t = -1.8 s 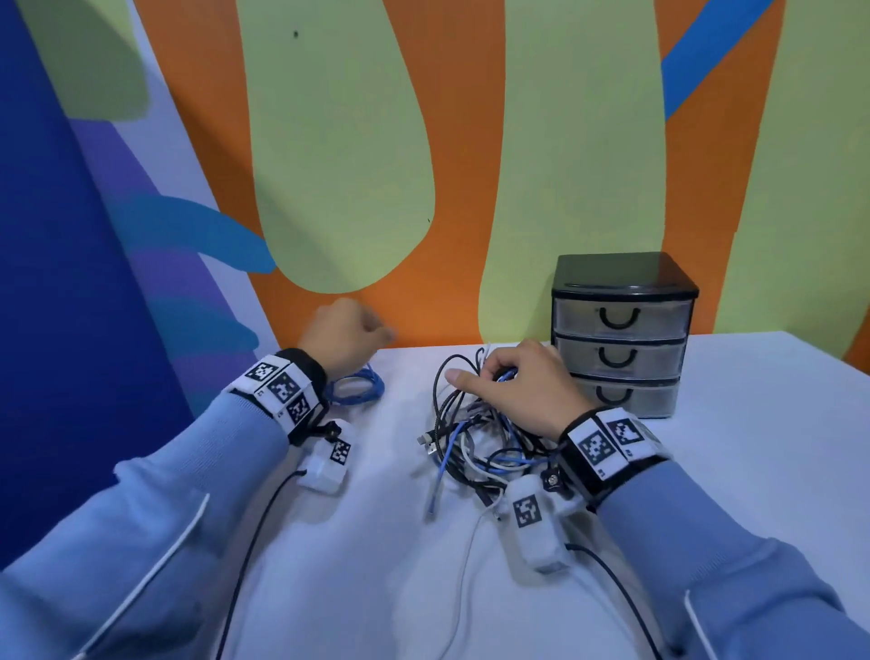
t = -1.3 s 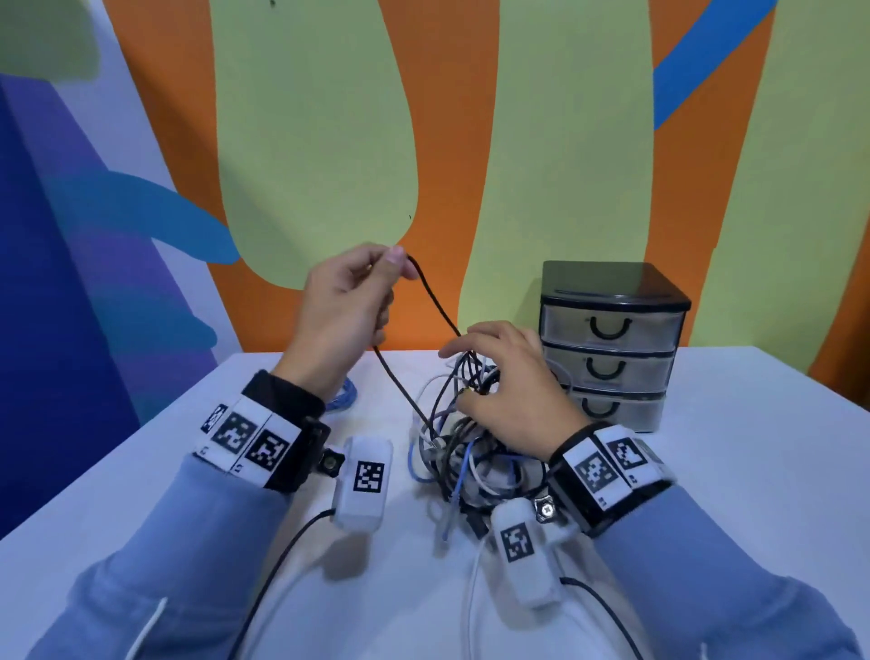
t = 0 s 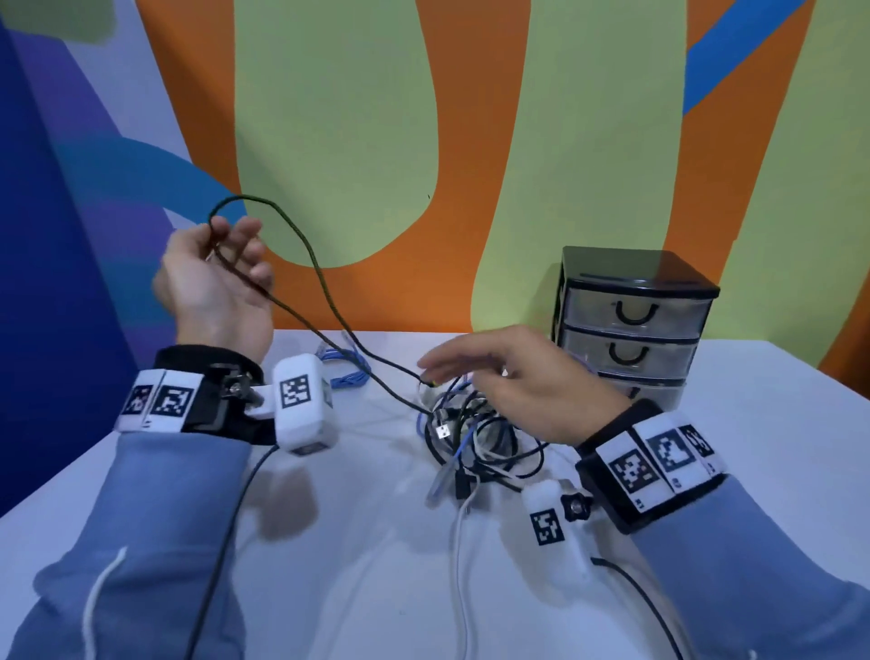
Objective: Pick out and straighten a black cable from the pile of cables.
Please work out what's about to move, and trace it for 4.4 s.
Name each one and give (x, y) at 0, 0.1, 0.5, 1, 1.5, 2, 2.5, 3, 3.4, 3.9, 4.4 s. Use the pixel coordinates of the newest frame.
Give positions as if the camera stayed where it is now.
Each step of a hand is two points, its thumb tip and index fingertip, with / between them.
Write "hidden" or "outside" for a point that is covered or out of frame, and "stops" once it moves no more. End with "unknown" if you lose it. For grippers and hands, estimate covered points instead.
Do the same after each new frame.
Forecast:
black braided cable with yellow plugs: (292, 259) (292, 253) (294, 280) (419, 291) (455, 319) (414, 274) (555, 433) (547, 424) (552, 444) (411, 185) (382, 347)
tangled pile of cables: (472, 435) (481, 434) (490, 429) (498, 412) (482, 411) (469, 368) (497, 370) (495, 367) (477, 373) (517, 374) (505, 398)
thick black cable: hidden hidden (462, 450) (476, 441) (464, 445) (435, 412) (456, 422) (464, 416) (470, 411) (476, 406) (467, 430)
left hand: (218, 238)/(225, 232) (222, 232)/(227, 229) (157, 233)/(164, 253) (381, 329)/(356, 343) (446, 280)/(435, 301) (357, 209)/(357, 242) (515, 345)/(474, 341) (484, 381)/(479, 373) (466, 323)/(454, 329) (344, 202)/(343, 210) (372, 294)/(334, 314)
right hand: (479, 377)/(421, 365) (427, 405)/(405, 375) (465, 370)/(480, 394) (494, 313)/(491, 330) (459, 369)/(454, 350) (505, 350)/(486, 325) (530, 331)/(508, 299) (524, 309)/(503, 310) (492, 352)/(495, 334) (580, 340)/(561, 331) (550, 366)/(521, 304)

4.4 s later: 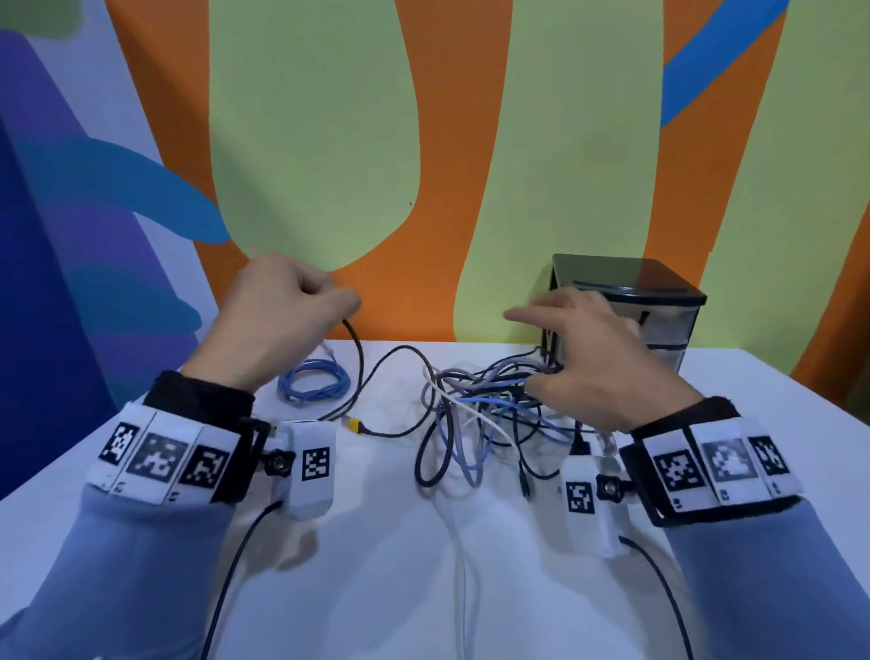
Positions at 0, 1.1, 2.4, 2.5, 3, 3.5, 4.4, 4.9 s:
black braided cable with yellow plugs: (359, 361) (408, 259) (443, 263) (444, 265) (519, 341) (474, 318) (536, 339) (449, 330)
tangled pile of cables: (487, 411) (469, 437) (476, 419) stops
left hand: (349, 305)/(308, 327) (371, 241)/(380, 279) (381, 271)/(387, 279) (386, 272)/(391, 275) (479, 383)/(494, 374) (426, 281)/(429, 309) (514, 393)/(476, 412) (427, 307)/(420, 312)
right hand: (532, 378)/(503, 315) (456, 388)/(427, 362) (516, 268)/(516, 305) (513, 267)/(487, 307) (550, 260)/(517, 238) (489, 301)/(458, 297) (549, 271)/(529, 256) (460, 329)/(434, 352)

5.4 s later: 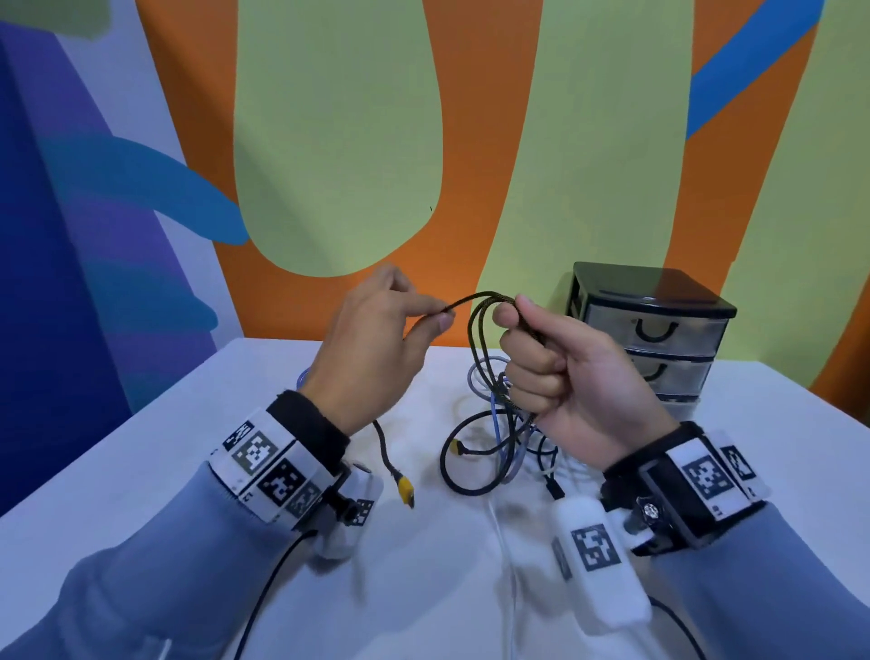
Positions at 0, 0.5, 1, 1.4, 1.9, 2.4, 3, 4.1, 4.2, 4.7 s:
black braided cable with yellow plugs: (483, 327) (482, 337) (490, 362) (509, 343) (544, 320) (493, 348) (512, 350) (520, 343) (519, 342) (528, 334)
left hand: (446, 314)/(452, 313) (480, 353)/(483, 311) (495, 361)/(515, 310) (463, 314)/(463, 304) (419, 313)/(443, 309) (477, 350)/(488, 340) (459, 343)/(497, 321) (440, 291)/(462, 297) (462, 307)/(485, 317) (496, 331)/(494, 337)
right hand: (523, 300)/(514, 325) (516, 305)/(505, 334) (510, 314)/(491, 347) (535, 310)/(526, 322) (589, 283)/(574, 298) (517, 299)/(497, 343) (534, 304)/(514, 340) (555, 301)/(553, 308) (560, 299)/(547, 298) (546, 299)/(517, 290)

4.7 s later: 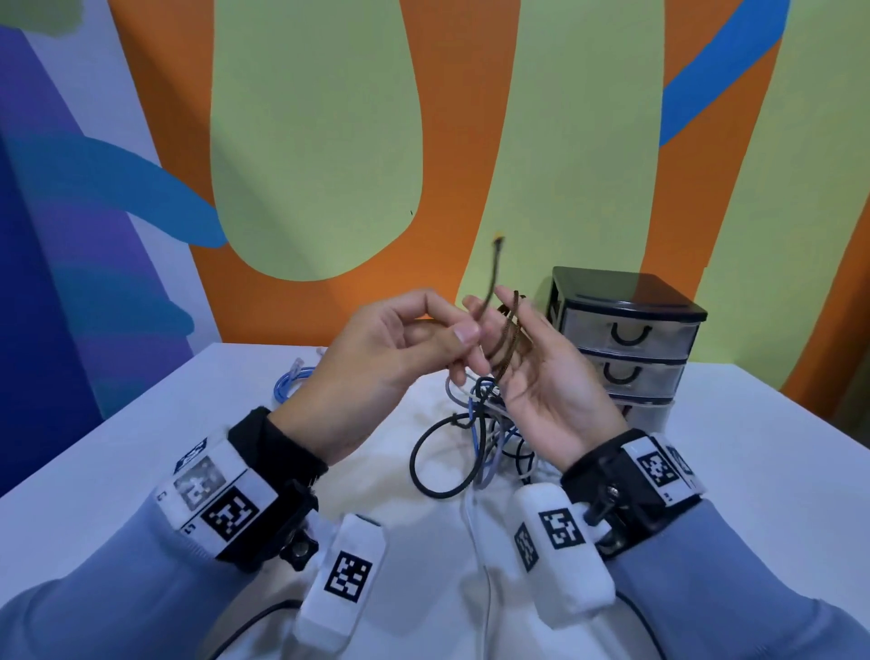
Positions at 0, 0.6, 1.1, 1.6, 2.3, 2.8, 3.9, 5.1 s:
black braided cable with yellow plugs: (503, 337) (457, 342) (479, 341) (484, 348) (436, 375) (453, 359) (458, 382) (478, 341)
left hand: (469, 334)/(468, 341) (440, 361)/(443, 343) (418, 293)/(420, 320) (420, 354)/(423, 348) (414, 305)/(419, 304) (444, 308)/(450, 347) (434, 336)/(428, 342) (430, 345)/(427, 360)
right hand: (521, 303)/(493, 294) (459, 328)/(437, 334) (500, 308)/(496, 312) (501, 312)/(494, 318) (452, 329)/(426, 365) (477, 311)/(453, 341) (462, 328)/(451, 352) (493, 306)/(489, 320)

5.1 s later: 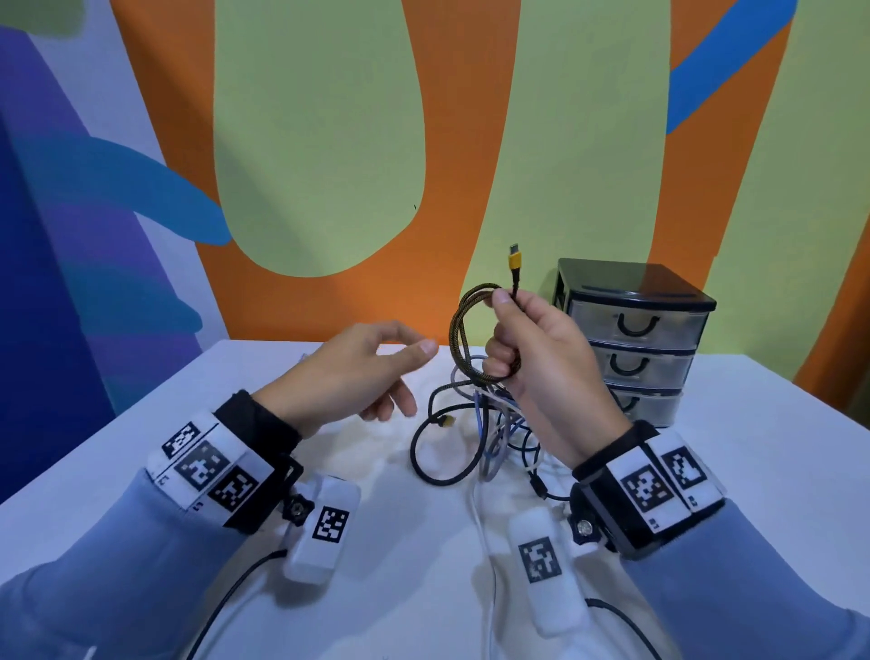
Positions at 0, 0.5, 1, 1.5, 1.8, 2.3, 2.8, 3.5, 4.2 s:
black braided cable with yellow plugs: (483, 333) (477, 340) (506, 349) (460, 363) (451, 369) (480, 359) (510, 358) (423, 386) (424, 369)
left hand: (435, 338)/(432, 353) (418, 323)/(392, 290) (446, 336)/(456, 319) (465, 359)/(437, 329) (426, 357)/(447, 345) (418, 321)/(434, 313) (457, 333)/(455, 322) (444, 373)/(444, 366) (441, 334)/(431, 344)
right hand: (497, 298)/(493, 312) (495, 300)/(504, 316) (513, 306)/(521, 341) (481, 312)/(483, 340) (472, 313)/(456, 346) (483, 307)/(460, 320) (515, 299)/(492, 334) (464, 324)/(435, 353) (464, 322)/(456, 329)

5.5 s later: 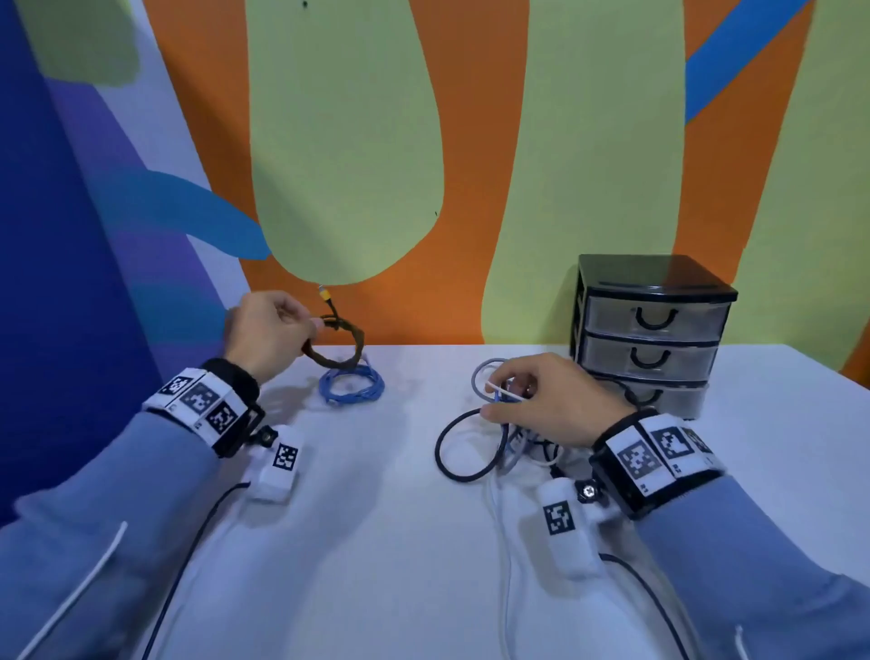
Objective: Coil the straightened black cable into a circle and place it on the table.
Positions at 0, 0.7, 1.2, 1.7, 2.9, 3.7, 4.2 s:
black braided cable with yellow plugs: (334, 342) (292, 373) stops
tangled pile of cables: (507, 425) (517, 394) (533, 363) (517, 367) (474, 402) (476, 414) (483, 408)
thick black cable: (469, 445) (468, 392) (471, 370) (436, 303) (439, 295) (552, 415) (522, 404)
left hand: (320, 320)/(308, 325) (356, 328)/(347, 331) (493, 314)/(487, 342) (384, 246)/(394, 267) (369, 220)/(391, 254) (442, 332)/(451, 341) (441, 337)/(446, 349)
right hand: (478, 407)/(490, 398) (490, 341)/(484, 345) (529, 306)/(530, 289) (560, 314)/(564, 269) (502, 351)/(500, 355) (514, 333)/(517, 342) (520, 342)/(499, 345)

